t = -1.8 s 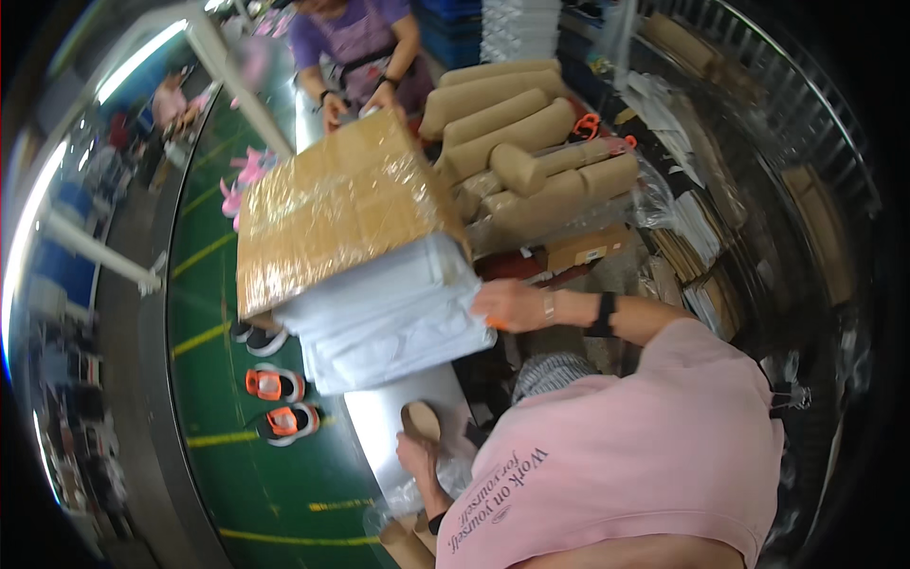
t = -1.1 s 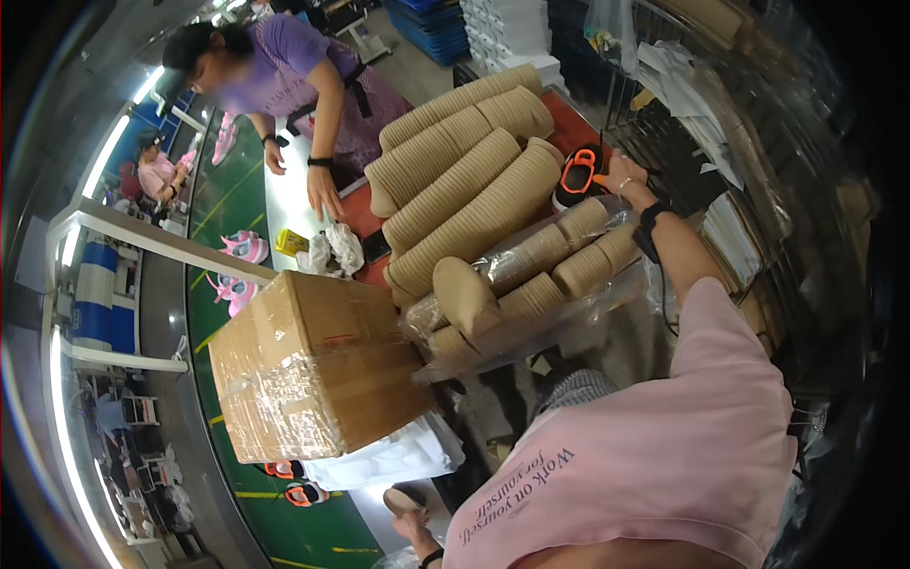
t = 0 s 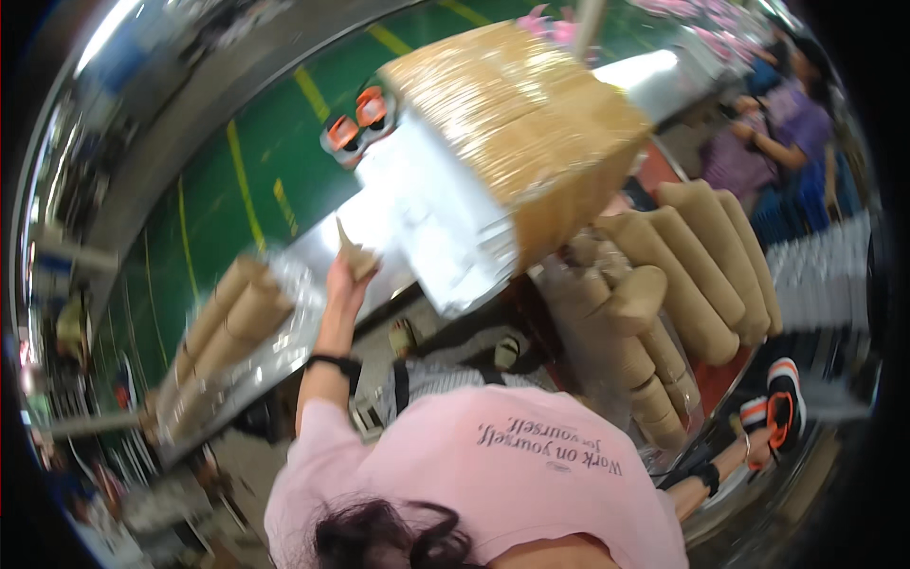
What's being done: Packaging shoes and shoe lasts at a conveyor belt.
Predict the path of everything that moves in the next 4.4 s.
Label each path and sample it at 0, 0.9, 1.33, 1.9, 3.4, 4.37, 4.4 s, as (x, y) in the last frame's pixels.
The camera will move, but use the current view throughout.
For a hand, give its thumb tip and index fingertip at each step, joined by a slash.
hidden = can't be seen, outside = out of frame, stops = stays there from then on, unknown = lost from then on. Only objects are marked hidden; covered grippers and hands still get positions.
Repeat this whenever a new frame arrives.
black and orange sneaker: (785, 401) (280, 201) (304, 191) stops
black and orange sneaker: (755, 424) (281, 158) (321, 156) stops
brown cardboard shoe insert: (354, 253) (238, 301) (269, 277) (373, 252) (358, 236) (355, 245) (355, 245)
left hand: (350, 250)/(358, 244) (225, 305)/(242, 286) (257, 283)/(273, 266) (279, 274)/(285, 272) (278, 235)/(280, 220) (626, 437)/(640, 433) (632, 441)/(647, 437)
right hand: (772, 421)/(766, 445) (298, 181)/(280, 170) (280, 223)/(275, 210) (361, 241)/(364, 229) (365, 257)/(364, 243) (672, 449)/(677, 449) (667, 447)/(672, 445)

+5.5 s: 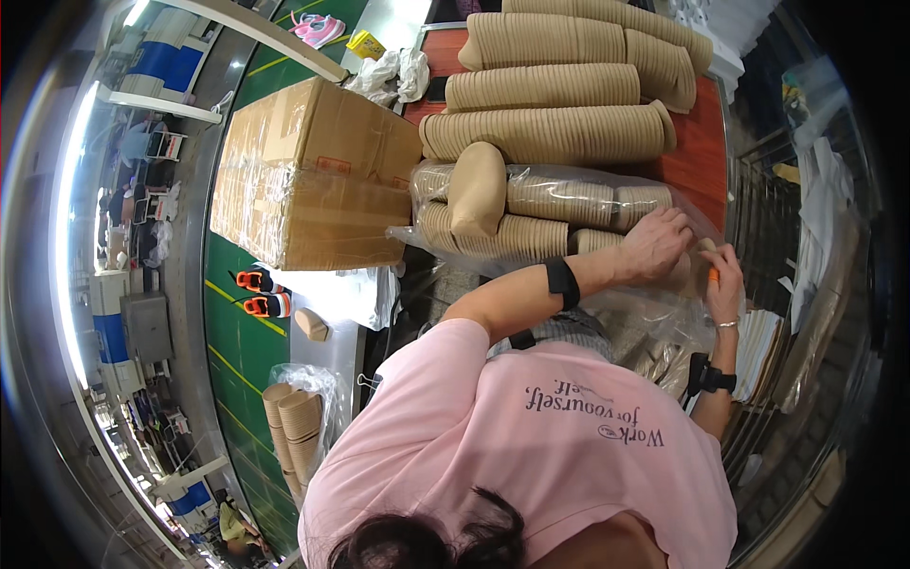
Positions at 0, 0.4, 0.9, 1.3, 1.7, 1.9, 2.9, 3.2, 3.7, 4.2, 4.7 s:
brown cardboard shoe insert: hidden hidden (662, 208) (723, 205) (670, 225) (440, 273) (306, 341) (303, 327) (260, 309) (214, 287) (236, 272)
brown cardboard shoe insert: (707, 248) (715, 248) (726, 249) (736, 251) (672, 253) (571, 258) (319, 348) stops
white tissue paper sheet: hidden hidden hidden hidden hidden hidden (315, 192) (316, 193) (243, 282) (208, 280) (235, 273)
left hand: (680, 257)/(683, 242) (671, 239)/(669, 208) (661, 233)/(664, 201) (674, 240)/(676, 186) (668, 284)/(682, 201) (472, 324)/(463, 251) (305, 346)/(309, 342) (298, 325)/(304, 322) (266, 299)/(262, 285) (219, 285)/(227, 254) (232, 273)/(233, 252)
right hand: (718, 269)/(711, 252) (690, 237)/(684, 226) (674, 225)/(673, 217) (755, 224)/(758, 222) (689, 243)/(706, 230) (430, 292)/(435, 261) (321, 183)/(321, 170) (340, 200)/(338, 188) (236, 303)/(222, 279) (199, 296)/(181, 245) (210, 263)/(204, 251)

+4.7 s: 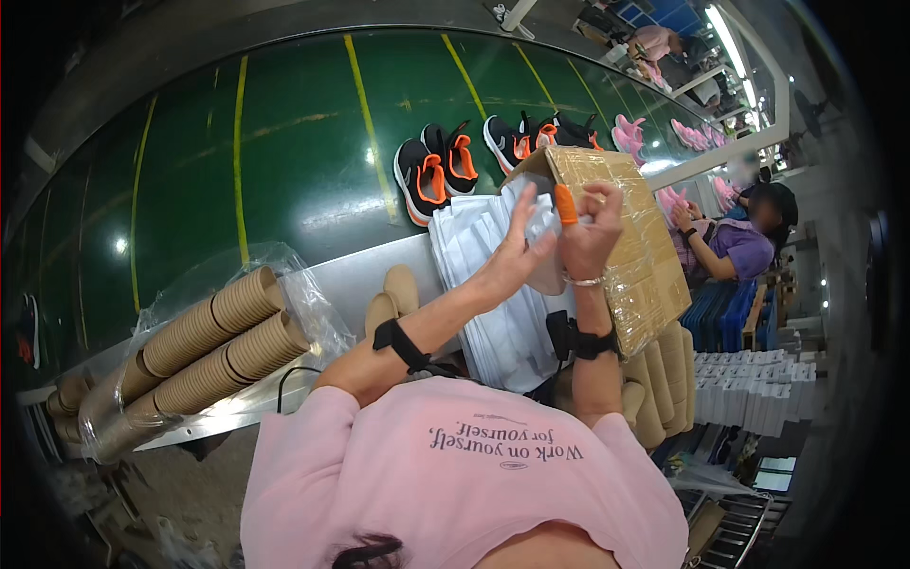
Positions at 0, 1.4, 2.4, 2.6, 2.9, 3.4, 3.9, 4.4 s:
black and orange sneaker: (419, 182) (419, 182) (331, 171) (327, 163) (333, 161) (386, 151) stops
brown cardboard shoe insert: (540, 235) (364, 160) (357, 185) hidden hidden hidden hidden hidden
brown cardboard shoe insert: (380, 314) (380, 314) (380, 314) (380, 314) (380, 314) (367, 297) (484, 234) (488, 223)
white tissue paper sheet: (537, 232) (364, 158) (357, 184) hidden hidden hidden hidden hidden
white tissue paper sheet: hidden hidden hidden hidden hidden (516, 245) (538, 240) (534, 241)
left hand: (551, 239)/(533, 200) (356, 166)/(352, 146) (345, 173)/(341, 162) (357, 174)/(358, 163) (372, 161)/(365, 158) (385, 324)/(370, 317) (471, 237)/(483, 217) (487, 234)/(485, 220)
right hand: (554, 194)/(577, 191) (362, 190)/(384, 154) (365, 204)/(362, 190) (358, 230)/(349, 207) (379, 209)/(375, 194) (548, 256)/(554, 241) (558, 236)/(560, 226) (540, 226)/(544, 216)

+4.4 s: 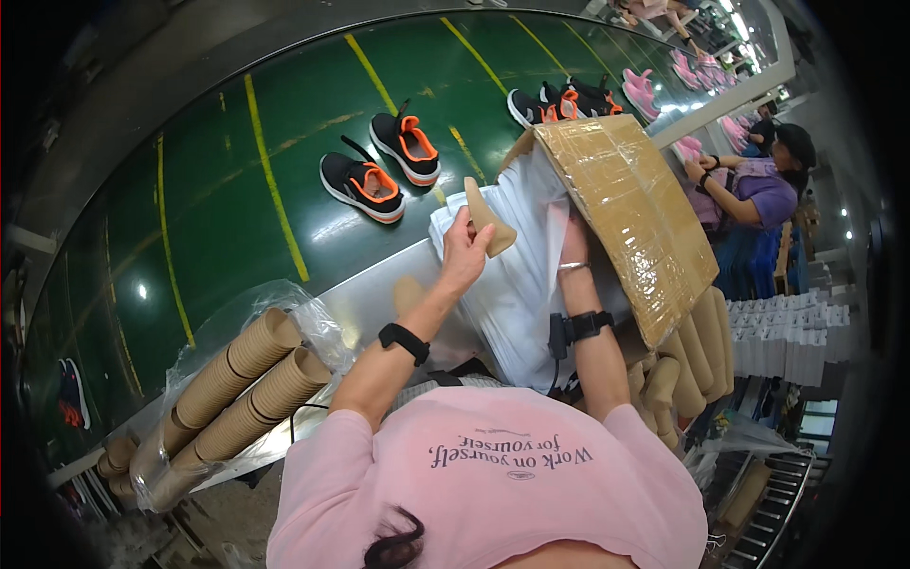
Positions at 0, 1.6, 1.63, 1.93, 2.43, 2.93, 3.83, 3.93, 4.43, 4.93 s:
black and orange sneaker: (361, 188) (361, 188) (361, 188) (361, 188) (361, 188) (361, 188) (349, 198) (379, 191) stops
black and orange sneaker: (405, 148) (405, 148) (405, 148) (420, 139) (373, 145) (377, 178) (398, 164) stops
brown cardboard shoe insert: (486, 218) (407, 195) (405, 197) (355, 189) (373, 177) (379, 181) hidden hidden hidden hidden
white tissue paper sheet: (542, 220) (410, 196) (407, 199) (357, 191) (375, 180) (382, 185) hidden hidden hidden hidden
left hand: (487, 229)/(483, 213) (403, 201)/(391, 183) (404, 203)/(392, 185) (346, 186)/(344, 178) (361, 173)/(357, 170) (370, 159)/(366, 151) (342, 131)/(332, 118) (368, 132)/(360, 116) (442, 281)/(440, 272) (594, 400)/(598, 373)
right hand: (545, 204)/(548, 193) (396, 190)/(393, 146) (389, 192)/(384, 147) (423, 171)/(432, 152) (378, 201)/(383, 166) (375, 193)/(389, 166) (384, 223)/(391, 204) (398, 282)/(409, 264) (653, 388)/(669, 385) (669, 390)/(700, 380)

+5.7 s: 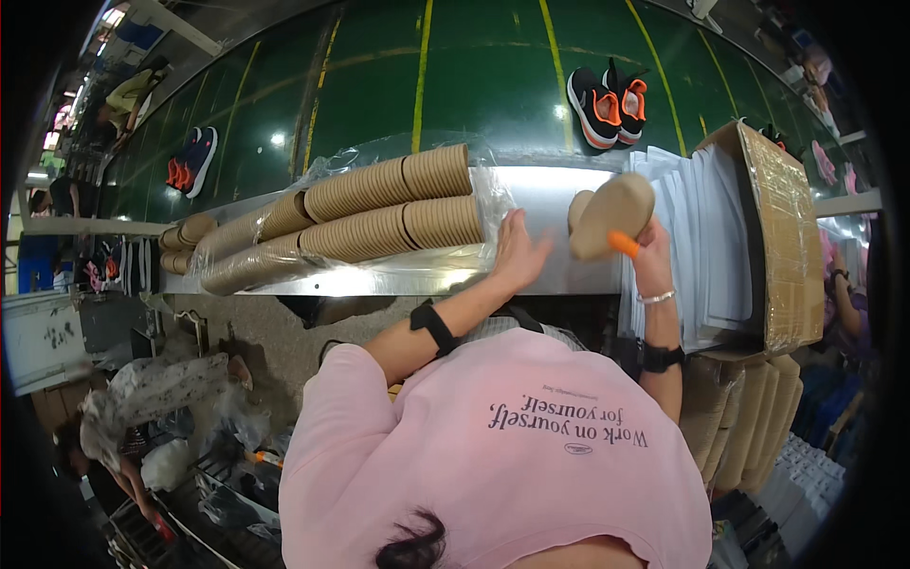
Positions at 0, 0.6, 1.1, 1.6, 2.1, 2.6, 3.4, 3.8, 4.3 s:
pair of navy and orange sneakers: (192, 161) (192, 161) (192, 161) (192, 161) (192, 161) (192, 161) (188, 164) (215, 154) (291, 83)
brown cardboard shoe insert: (580, 211) (580, 211) (576, 208) (588, 201) (295, 184) (190, 213) (225, 224) (216, 232) hidden
short stack of cardboard shoe inserts: (613, 216) (478, 183) (474, 153) (472, 175) hidden hidden hidden hidden hidden
left hand: (547, 244)/(520, 206) (538, 273)/(539, 259) (486, 170)/(484, 155) (542, 224)/(536, 198) (313, 199)/(300, 186) (195, 220)/(192, 202) (178, 185)/(177, 184) (215, 169)/(209, 168) (273, 105)/(272, 100)
right hand: (605, 243)/(611, 202) (483, 206)/(477, 191) (563, 210)/(592, 184) (590, 214)/(602, 190) (421, 181)/(394, 133) (211, 209)/(202, 201) (243, 228)/(241, 224) (274, 170)/(266, 165) (317, 120)/(340, 78)

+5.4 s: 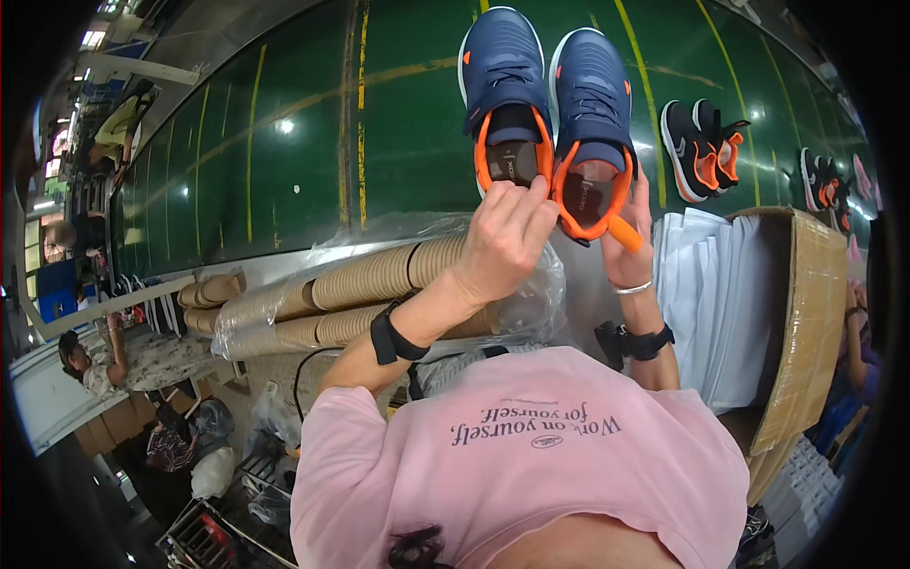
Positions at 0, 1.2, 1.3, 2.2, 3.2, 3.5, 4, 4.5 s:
pair of navy and orange sneakers: (547, 125) (521, 123) (526, 121) hidden (637, 188) stops
left hand: (531, 219)/(547, 204) (533, 196)/(541, 181) (534, 197)/(541, 181) unknown
right hand: (618, 206)/(625, 151) (552, 159)/(552, 155) (546, 158)/(546, 156) (615, 470)/(623, 465) (723, 510)/(727, 509) (714, 489)/(720, 487) (708, 512)/(717, 509) (708, 496)/(712, 495)

